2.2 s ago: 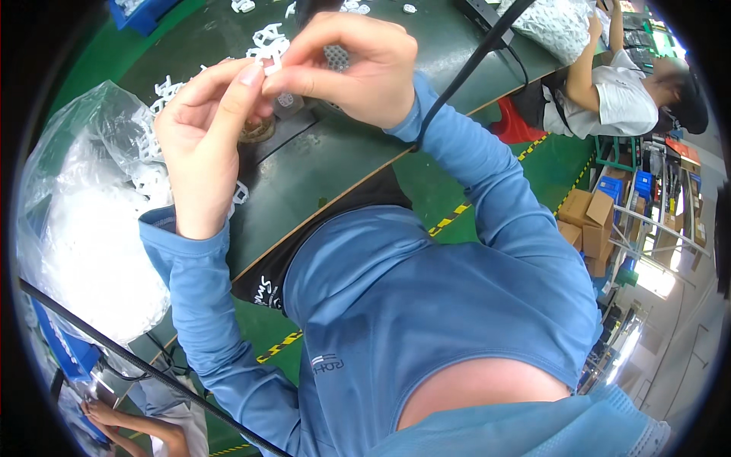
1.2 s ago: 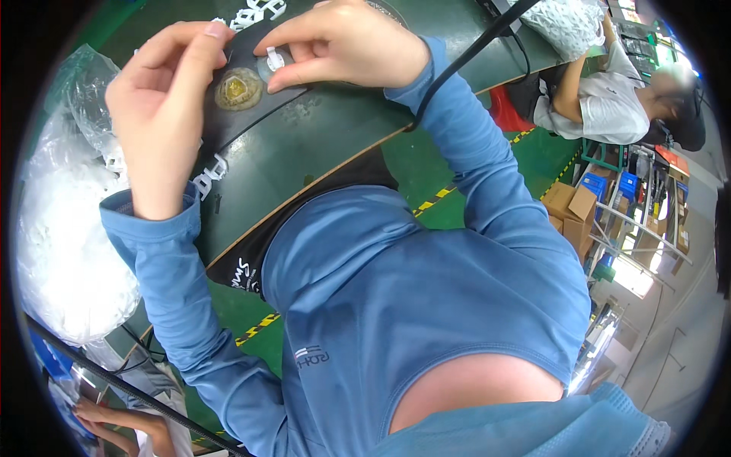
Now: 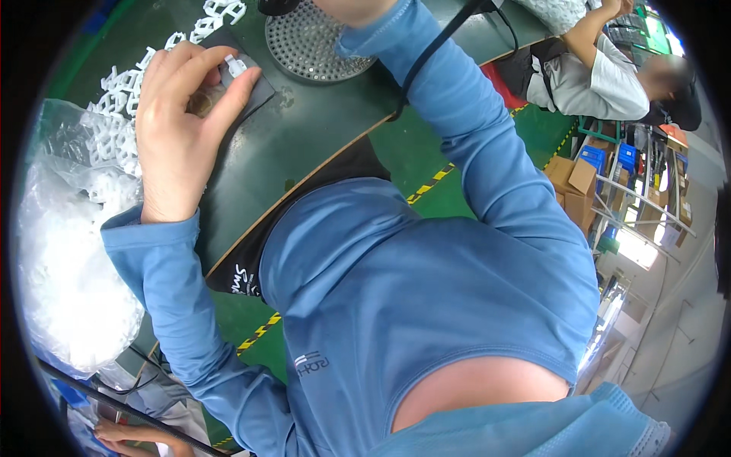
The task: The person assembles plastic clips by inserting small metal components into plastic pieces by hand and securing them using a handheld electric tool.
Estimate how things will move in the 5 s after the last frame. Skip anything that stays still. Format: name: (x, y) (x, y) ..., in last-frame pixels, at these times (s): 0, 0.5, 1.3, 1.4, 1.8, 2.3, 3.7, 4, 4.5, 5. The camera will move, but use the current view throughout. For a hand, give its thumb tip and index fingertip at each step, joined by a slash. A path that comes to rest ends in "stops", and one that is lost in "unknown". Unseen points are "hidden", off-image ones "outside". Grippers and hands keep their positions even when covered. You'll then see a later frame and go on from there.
black electric screwdriver: (280, 5) (278, 11) (259, 27) (258, 27) (262, 26) (260, 28) (326, 1) (319, 7) (319, 14) (324, 17)

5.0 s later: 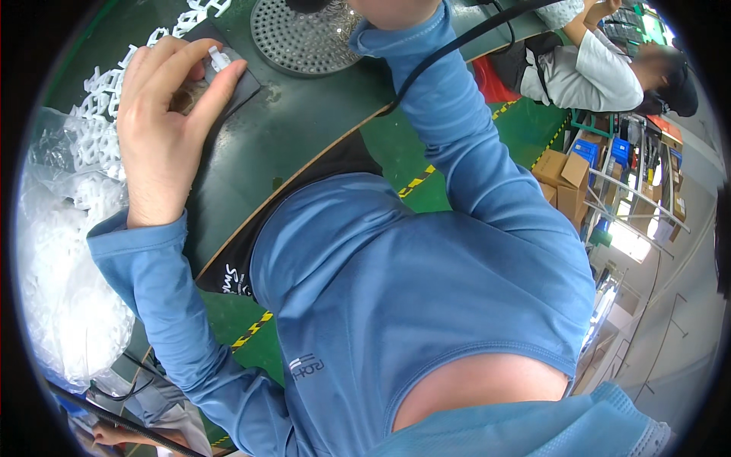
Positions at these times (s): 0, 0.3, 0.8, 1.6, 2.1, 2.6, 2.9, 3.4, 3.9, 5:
white plastic clip: (218, 59) (221, 57) (233, 54) (215, 78) (220, 73) (227, 49) hidden hidden hidden hidden
black electric screwdriver: (310, 5) outside (215, 37) (144, 129) (236, 7) hidden hidden hidden hidden hidden
left hand: (233, 71)/(215, 49) (234, 69)/(216, 46) (241, 57)/(210, 43) (231, 78)/(212, 61) (238, 68)/(215, 52) (234, 48)/(210, 37) unknown

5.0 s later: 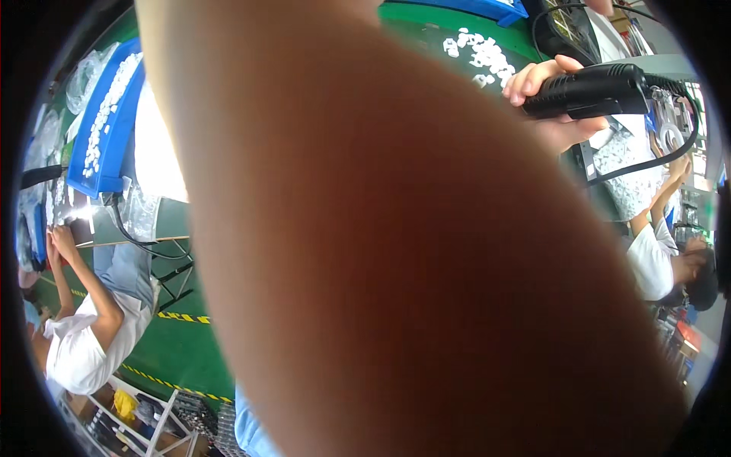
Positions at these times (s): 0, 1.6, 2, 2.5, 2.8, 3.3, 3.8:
black electric screwdriver: (585, 93) (559, 100) (558, 96) (579, 93) stops
right hand: (613, 144)/(553, 50) (607, 125)/(543, 43) (609, 124)/(546, 42) (607, 139)/(543, 48) stops

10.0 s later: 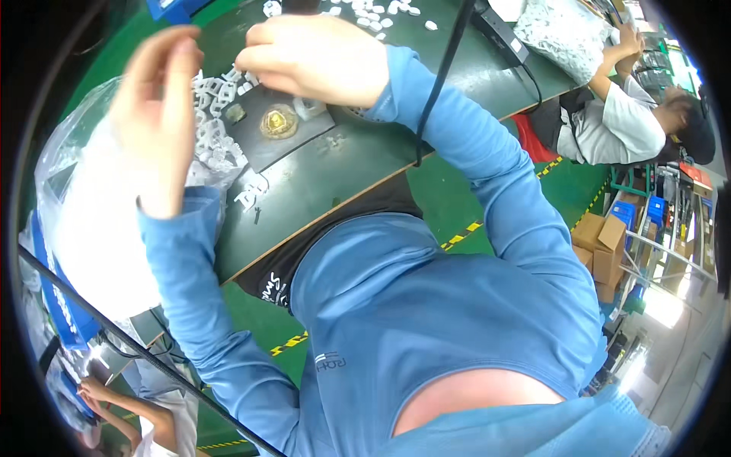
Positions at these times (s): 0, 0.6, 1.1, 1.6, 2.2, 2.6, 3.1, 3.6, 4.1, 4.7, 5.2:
small white plastic insert: hidden hidden hidden hidden (255, 66) (304, 105) (306, 110) (309, 107) (309, 110) (309, 110) (299, 81)
white plastic clip frame: hidden hidden hidden hidden hidden hidden hidden hidden hidden (249, 48) (294, 78)
left hand: (179, 46)/(189, 26) (236, 84)/(225, 71) (232, 90)/(221, 78) (231, 91)/(221, 79) unknown
right hand: (260, 80)/(246, 70) (278, 19)/(267, 3) (288, 1)/outside (275, 21)/(270, 10) (268, 62)/(261, 51) (318, 107)/(298, 104) (304, 104)/(305, 93) (299, 105)/(303, 94) (307, 106)/(311, 96) (308, 104)/(310, 94) (308, 103)/(295, 74)

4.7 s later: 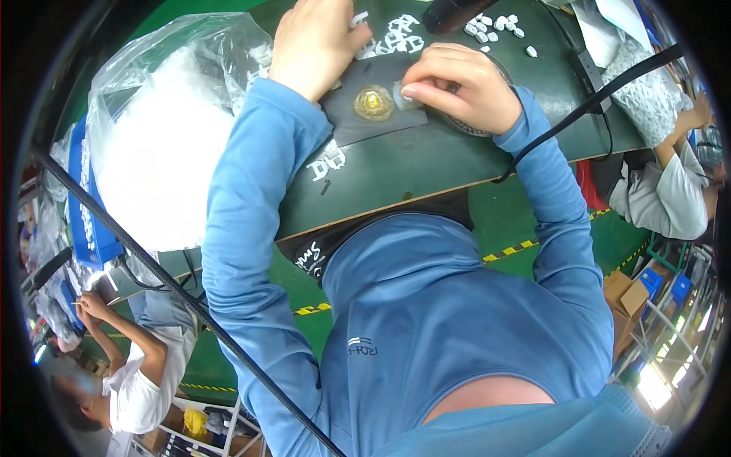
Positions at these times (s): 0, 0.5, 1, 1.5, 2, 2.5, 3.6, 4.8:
black electric screwdriver: (457, 10) (457, 10) (457, 10) (457, 10) (494, 63) (472, 53) (464, 77) (424, 94)
small white plastic insert: (408, 98) (409, 67) (410, 88) (410, 90) (406, 91) (406, 90) (399, 96) (387, 114)
white plastic clip frame: (359, 19) (405, 64) (411, 85) (409, 86) (404, 88) (404, 86) (397, 92) (386, 110)
left hand: (362, 27)/(346, 22) (403, 76)/(405, 65) (355, 34)/(350, 18) (408, 101)/(398, 66) (402, 103)/(398, 80) (405, 102)/(399, 78) (400, 107)/(393, 86) (386, 118)/(377, 100)
right hand: (408, 92)/(411, 82) (410, 91)/(403, 59) (418, 95)/(413, 71) (489, 34)/outside (578, 4)/outside outside (575, 3)/outside (459, 30)/(374, 17)

